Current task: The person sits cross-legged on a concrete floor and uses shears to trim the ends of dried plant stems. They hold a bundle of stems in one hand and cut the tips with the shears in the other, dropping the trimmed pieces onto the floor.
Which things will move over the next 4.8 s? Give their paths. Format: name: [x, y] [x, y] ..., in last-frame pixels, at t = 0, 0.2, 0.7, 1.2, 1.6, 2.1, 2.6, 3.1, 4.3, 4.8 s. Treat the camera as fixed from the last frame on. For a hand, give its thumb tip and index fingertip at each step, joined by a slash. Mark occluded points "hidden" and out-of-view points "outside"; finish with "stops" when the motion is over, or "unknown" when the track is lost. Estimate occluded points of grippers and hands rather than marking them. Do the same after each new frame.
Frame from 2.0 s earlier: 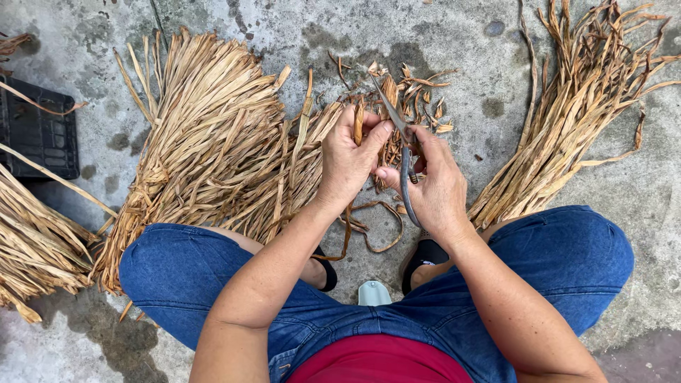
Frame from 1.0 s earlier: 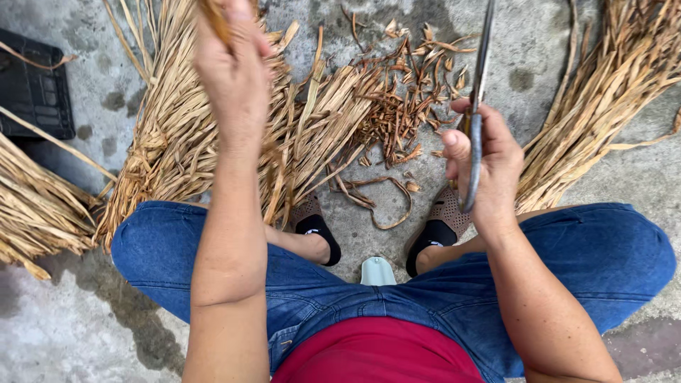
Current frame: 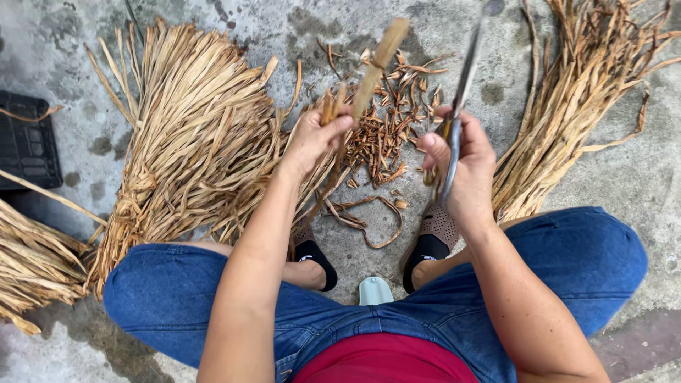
metal shears: [455, 115] [528, 97] [460, 143] [402, 162] [400, 162] [436, 147] [426, 147] [423, 146] [386, 171] [383, 171]
handful of dried stems: [338, 133] [370, 160] [379, 176] [355, 157] [354, 157] [248, 141] [242, 123] [282, 152] [317, 155] [322, 160]
left hand: [350, 122]/[353, 115] [378, 163]/[387, 156] [398, 174]/[401, 160] [370, 144]/[372, 136] [370, 144]/[372, 134] [235, 106]/[257, 104] [252, 121]/[250, 129] [302, 154]/[297, 145] [343, 149]/[327, 132] [340, 146]/[344, 138]
right hand: [425, 136]/[438, 113] [461, 126]/[496, 90] [416, 172]/[431, 125] [374, 196]/[400, 140] [377, 192]/[397, 148] [408, 168]/[413, 151] [402, 162]/[404, 150] [399, 163]/[403, 150] [367, 203]/[390, 154] [360, 207]/[385, 151]

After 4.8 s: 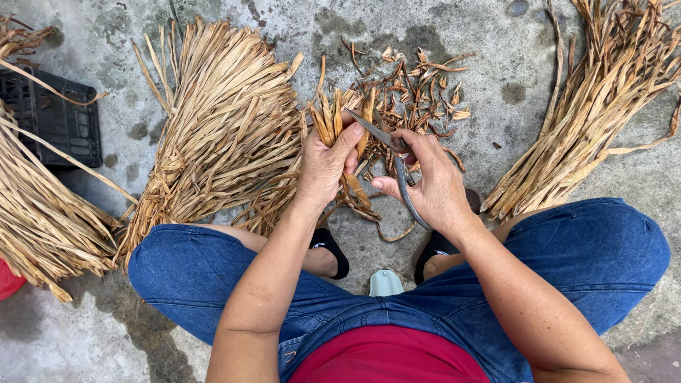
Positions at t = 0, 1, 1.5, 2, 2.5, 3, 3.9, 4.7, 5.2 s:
metal shears: [396, 152] [398, 154] [420, 142] [425, 143] [425, 136] [409, 136] [396, 152] stops
handful of dried stems: [338, 140] [337, 137] [273, 105] [318, 141] [338, 116] [345, 122] [345, 134] stops
left hand: [356, 127]/[361, 121] [362, 129]/[364, 120] [296, 104]/[283, 103] [332, 153]/[334, 126] [352, 110]/[348, 112] [373, 113]/[370, 99] [366, 123]/[369, 121] [373, 126]/[373, 119] [373, 127]/[374, 121]
right hand: [372, 186]/[399, 133] [376, 177]/[394, 149] [397, 159]/[405, 148] [401, 158]/[408, 145] [400, 155]/[413, 136] [388, 160]/[411, 128] [368, 185]/[403, 134] [378, 179]/[400, 134] [371, 181]/[403, 134]

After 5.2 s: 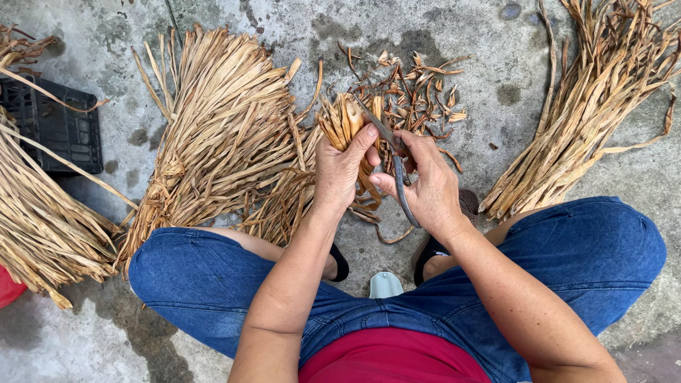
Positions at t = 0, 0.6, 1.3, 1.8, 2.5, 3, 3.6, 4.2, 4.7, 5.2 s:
metal shears: [395, 152] [391, 156] [409, 146] [417, 141] [403, 140] [393, 149] [392, 151] [410, 147] [414, 144] [443, 114]
handful of dried stems: [345, 136] [340, 134] [193, 99] [328, 158] [344, 124] [337, 134] [347, 134] [156, 134] [303, 148] [333, 130]
left hand: [371, 129]/[371, 122] [367, 128]/[366, 124] [220, 84]/[207, 77] [341, 165]/[342, 158] [369, 121]/[366, 119] [363, 122]/[363, 118] [372, 129]/[373, 133] [190, 102]/[173, 93] [313, 151]/[307, 152] [354, 139]/[353, 133]
right hand: [369, 182]/[400, 135] [371, 182]/[392, 144] [388, 166]/[395, 150] [396, 158]/[402, 144] [380, 164]/[409, 131] [370, 175]/[399, 134] [371, 174]/[391, 144] [389, 166]/[395, 151] [393, 161]/[399, 150] [410, 135]/[432, 107]

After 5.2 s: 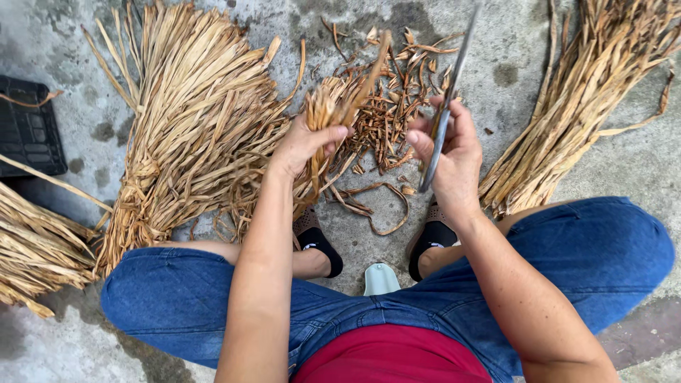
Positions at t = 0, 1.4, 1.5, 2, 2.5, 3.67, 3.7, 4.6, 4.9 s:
metal shears: [446, 110] [399, 147] [399, 150] [391, 154] [391, 159] [388, 157] [388, 157] [424, 141] [428, 140]
handful of dried stems: [322, 122] [338, 143] [337, 143] [335, 141] [327, 144] [334, 145] [334, 145] [272, 111] [307, 135]
left hand: [345, 132]/[343, 126] [360, 133]/[361, 125] [359, 133]/[358, 125] [365, 137]/[360, 126] [352, 131]/[349, 118] [359, 135]/[357, 129] [360, 136]/[357, 130] [288, 112]/[280, 112] [321, 135]/[311, 128]
right hand: [409, 134]/[432, 101] [375, 181]/[400, 129] [374, 181]/[398, 130] [371, 183]/[385, 143] [364, 191]/[391, 139] [364, 187]/[394, 140] [365, 187]/[394, 140] [399, 159]/[406, 142] [403, 157]/[410, 142]

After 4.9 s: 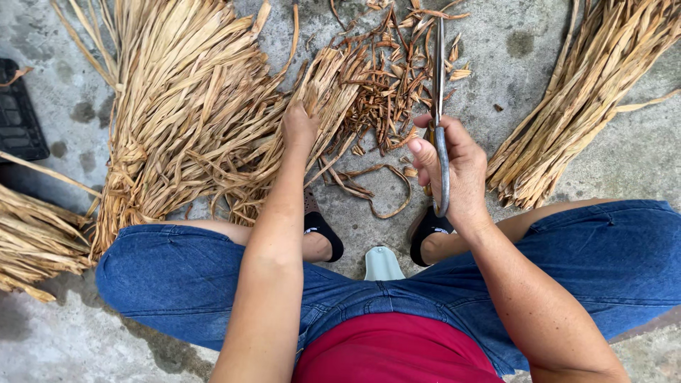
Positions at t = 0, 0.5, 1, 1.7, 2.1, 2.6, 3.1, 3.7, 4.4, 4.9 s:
metal shears: [438, 122] [413, 125] [404, 126] [396, 139] [398, 138] [423, 130] [424, 129] [417, 119] [409, 134] [402, 134]
handful of dried stems: [303, 112] [314, 101] [325, 112] [339, 123] [342, 120] [226, 70] [302, 94] [305, 82] [330, 112] [348, 127]
left hand: [319, 112]/[308, 104] [332, 97]/[326, 98] [356, 107]/[354, 95] [366, 113]/[367, 111] [375, 113]/[374, 111] [256, 57]/[247, 55] [317, 95]/[302, 90] [333, 80]/[333, 67] [359, 99]/[358, 90] [377, 118]/[376, 117]
right hand: [411, 141]/[418, 123] [390, 151]/[408, 125] [381, 155]/[401, 123] [371, 176]/[398, 120] [372, 164]/[391, 131] [399, 148]/[400, 134] [401, 143]/[404, 133] [392, 141]/[414, 110] [381, 164]/[405, 122] [373, 167]/[409, 121]

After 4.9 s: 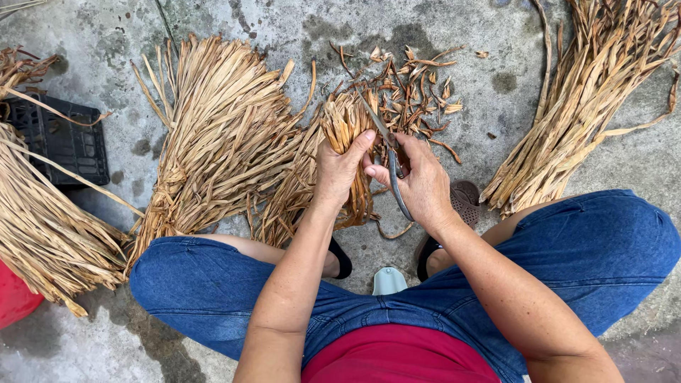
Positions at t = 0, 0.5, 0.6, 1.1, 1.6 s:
metal shears: [390, 147] [393, 144] [401, 143] [404, 137] [408, 139]
handful of dried stems: [347, 144] [333, 144] [312, 143] [272, 100] [311, 122]
left hand: [370, 135]/[370, 136] [351, 130]/[350, 129] [325, 119]/[321, 120] [288, 103]/[280, 100] [320, 123]/[305, 115]
right hand: [366, 173]/[397, 137] [374, 165]/[392, 148] [380, 161]/[394, 149] [388, 156]/[395, 147] [392, 158]/[399, 151]

